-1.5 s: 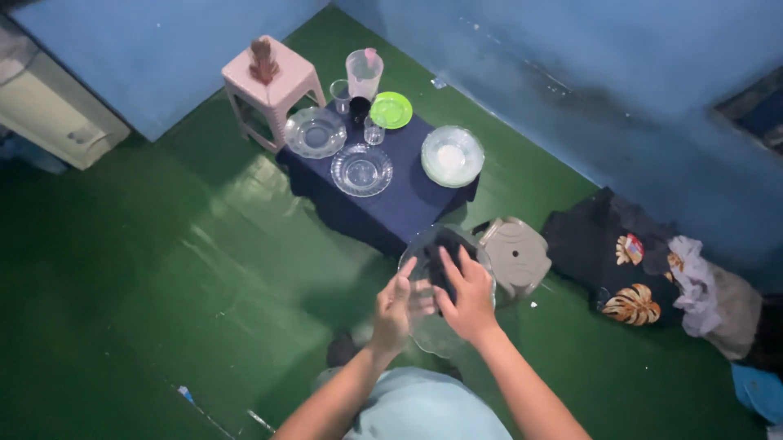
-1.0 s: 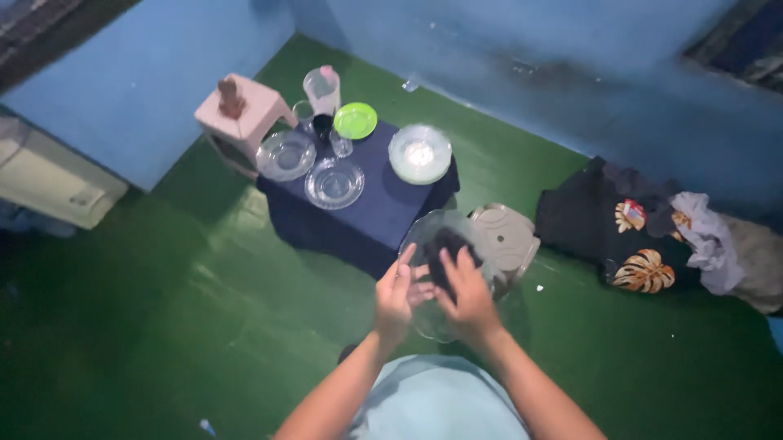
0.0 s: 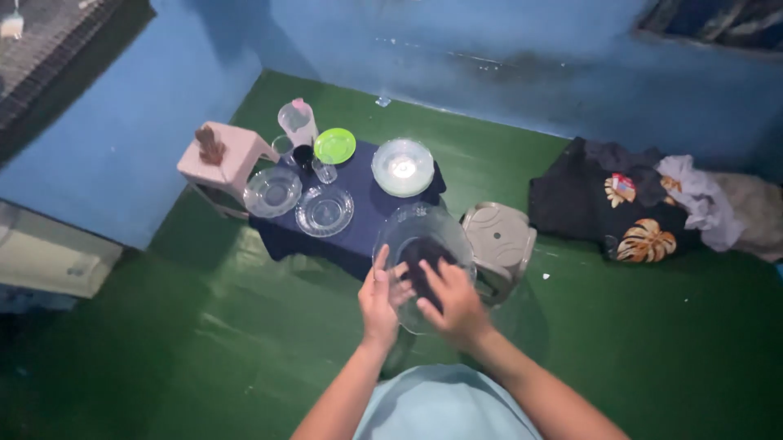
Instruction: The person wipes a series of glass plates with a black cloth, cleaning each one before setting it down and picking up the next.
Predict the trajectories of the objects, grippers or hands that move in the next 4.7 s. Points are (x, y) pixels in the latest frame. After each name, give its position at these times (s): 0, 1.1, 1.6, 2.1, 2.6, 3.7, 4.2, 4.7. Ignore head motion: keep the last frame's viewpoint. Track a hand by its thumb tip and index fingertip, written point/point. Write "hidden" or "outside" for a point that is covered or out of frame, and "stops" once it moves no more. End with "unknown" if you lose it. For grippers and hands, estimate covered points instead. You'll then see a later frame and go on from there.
large clear glass plate: (423, 268) (413, 288) (422, 291) (413, 306) (407, 299) (409, 291) (413, 283) (415, 278)
black cloth: (426, 268) (388, 279) (390, 274) (386, 291) (389, 287) (371, 269) (381, 255) (380, 253)
left hand: (378, 271)/(387, 249) (369, 289)/(381, 270) (377, 289)/(388, 269) (371, 309)/(379, 290) (365, 301)/(372, 282) (361, 300)/(368, 271) (369, 291)/(372, 264) (371, 283)/(375, 258)
right hand: (418, 305)/(423, 263) (393, 326)/(382, 283) (397, 322)/(387, 281) (393, 342)/(382, 299) (391, 344)/(381, 300) (377, 325)/(367, 278) (386, 316)/(377, 271) (385, 308)/(377, 266)

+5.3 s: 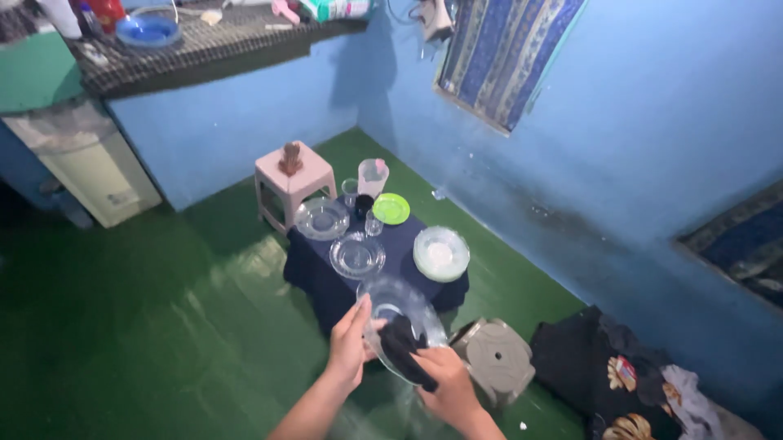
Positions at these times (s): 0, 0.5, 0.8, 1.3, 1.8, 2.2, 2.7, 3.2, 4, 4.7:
large clear glass plate: (401, 328) (413, 335) (414, 322) (408, 349) (408, 357) (413, 362) (413, 369) (410, 366) (405, 358) (405, 333)
black cloth: (405, 350) (501, 302) (405, 337) (426, 327) (417, 340) (412, 356) (415, 357) (419, 351) (429, 339) (435, 346)
left hand: (363, 307)/(376, 303) (346, 342)/(366, 326) (361, 325)/(384, 313) (370, 345)/(400, 344) (377, 334)/(397, 339) (364, 339)/(392, 348) (361, 343)/(387, 355) (367, 339)/(394, 346) (377, 345)/(398, 344) (354, 317)/(381, 315)
right hand: (417, 387)/(411, 357) (483, 327)/(498, 301) (396, 420)/(403, 344) (425, 324)/(432, 287) (407, 348)/(423, 308) (429, 346)/(441, 315) (441, 338)/(439, 337) (406, 379)/(413, 335) (425, 345)/(438, 310) (430, 373)/(443, 341)

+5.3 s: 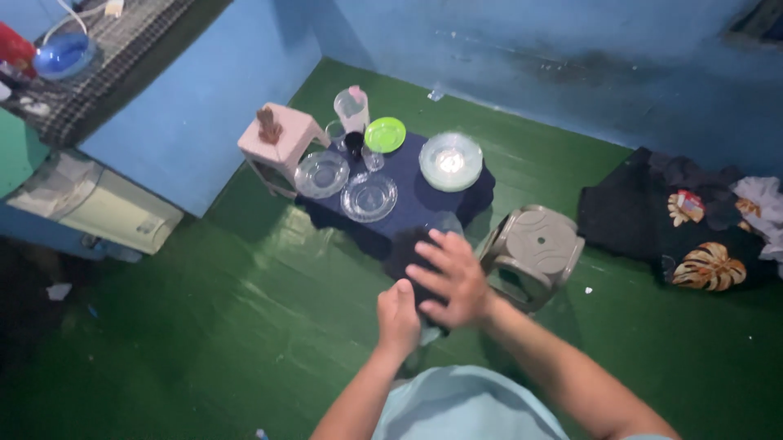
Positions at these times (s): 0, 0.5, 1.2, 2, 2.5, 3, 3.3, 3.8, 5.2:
large clear glass plate: (433, 279) (419, 268) (438, 285) (438, 272) (426, 252) (436, 268) (435, 277) (436, 254) (452, 269)
black cloth: (414, 263) (443, 262) (447, 246) (447, 245) (436, 267) (446, 230) (440, 243) (489, 283) (446, 233)
left hand: (405, 278)/(425, 287) (386, 271)/(406, 255) (411, 286)/(432, 276) (416, 283)/(431, 269) (387, 268)/(412, 250) (412, 289)/(430, 272) (413, 290)/(430, 277) (469, 326)/(460, 283) (399, 272)/(404, 241)
right hand: (423, 301)/(413, 268) (444, 284)/(449, 245) (452, 251)/(449, 217) (447, 248)/(454, 212) (440, 298)/(441, 259) (449, 238)/(449, 204) (447, 260)/(443, 222) (488, 249)/(464, 245) (424, 269)/(433, 225)

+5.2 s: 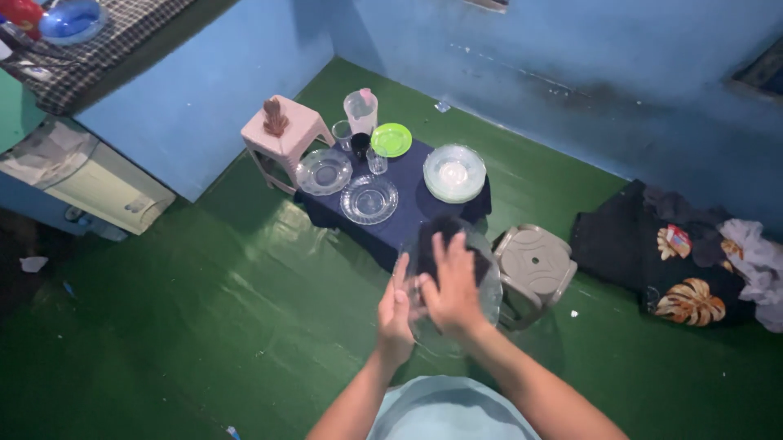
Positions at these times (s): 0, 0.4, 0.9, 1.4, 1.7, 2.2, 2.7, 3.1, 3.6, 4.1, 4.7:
large clear glass plate: (450, 287) (454, 295) (423, 282) (444, 293) (459, 307) (449, 302) (432, 269) (439, 281) (426, 274) (432, 272) (434, 281)
black cloth: (445, 251) (431, 255) (420, 284) (442, 265) (453, 260) (441, 270) (413, 273) (419, 254) (430, 271) (434, 254) (424, 264)
left hand: (397, 287)/(403, 255) (400, 295)/(406, 266) (380, 287)/(380, 261) (400, 293)/(403, 267) (415, 307)/(419, 280) (407, 297)/(406, 273) (397, 277)/(398, 249) (404, 281)/(410, 251) (391, 276)/(392, 252) (391, 277)/(398, 253) (396, 275)/(399, 253)
right hand: (421, 284)/(433, 241) (414, 280)/(422, 239) (424, 321)/(424, 286) (430, 303)/(442, 262) (440, 285)/(456, 247) (435, 305)/(445, 272) (424, 317)/(415, 276) (416, 288)/(414, 254) (438, 307)/(432, 272) (438, 290)/(441, 253) (424, 302)/(425, 265)

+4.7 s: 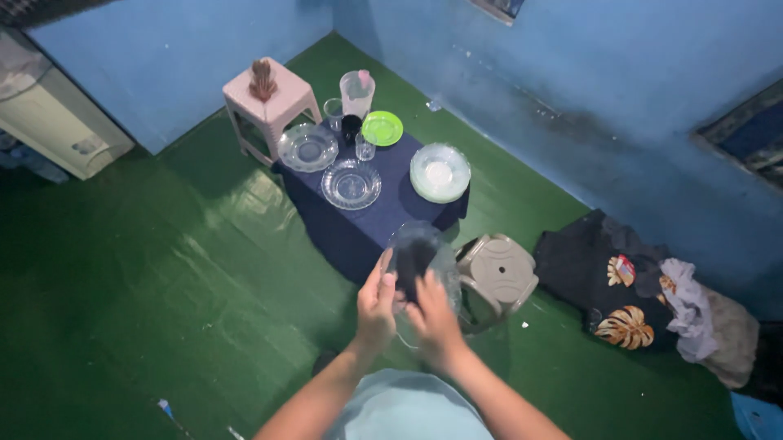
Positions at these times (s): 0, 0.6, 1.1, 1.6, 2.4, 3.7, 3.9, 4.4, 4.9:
large clear glass plate: (422, 284) (427, 286) (409, 280) (406, 312) (408, 291) (416, 273) (407, 283) (411, 276) (406, 286)
black cloth: (414, 265) (411, 278) (401, 295) (430, 302) (445, 275) (406, 296) (434, 266) (411, 298) (432, 271)
left hand: (387, 272)/(391, 250) (397, 273)/(398, 247) (368, 256)/(376, 239) (332, 284)/(339, 255) (360, 287)/(384, 277) (369, 273)/(393, 261) (376, 280)/(398, 270) (366, 266)/(390, 260) (376, 288)/(396, 274)
right hand: (408, 303)/(414, 266) (408, 321)/(413, 280) (403, 343)/(410, 301) (435, 338)/(435, 313) (431, 296)/(445, 257) (406, 313)/(419, 273) (424, 278)/(438, 237) (405, 317)/(411, 283) (424, 279)/(440, 236)

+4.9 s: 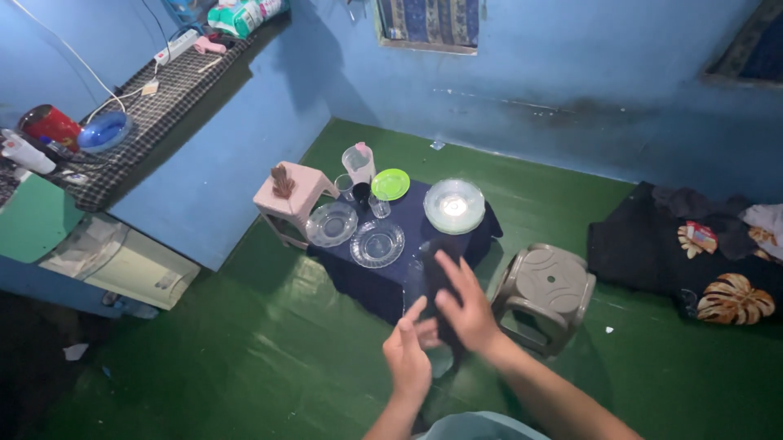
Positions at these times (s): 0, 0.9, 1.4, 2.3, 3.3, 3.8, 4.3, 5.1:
large clear glass plate: (431, 312) (435, 321) (426, 306) (427, 298) (451, 295) (457, 303) (425, 286) (452, 308)
black cloth: (443, 291) (420, 308) (427, 297) (450, 310) (432, 298) (438, 255) (419, 294) (423, 290)
left hand: (401, 321)/(420, 303) (413, 310)/(429, 311) (404, 309)/(416, 294) (466, 333)/(450, 303) (406, 308)/(409, 280) (403, 304)/(410, 282) (385, 302)/(386, 276) (405, 305)/(414, 283)
right hand: (437, 301)/(440, 256) (426, 338)/(419, 295) (427, 321)/(432, 279) (471, 293)/(448, 310) (425, 344)/(420, 296) (428, 295)/(425, 253) (420, 332)/(415, 289) (432, 321)/(421, 283)

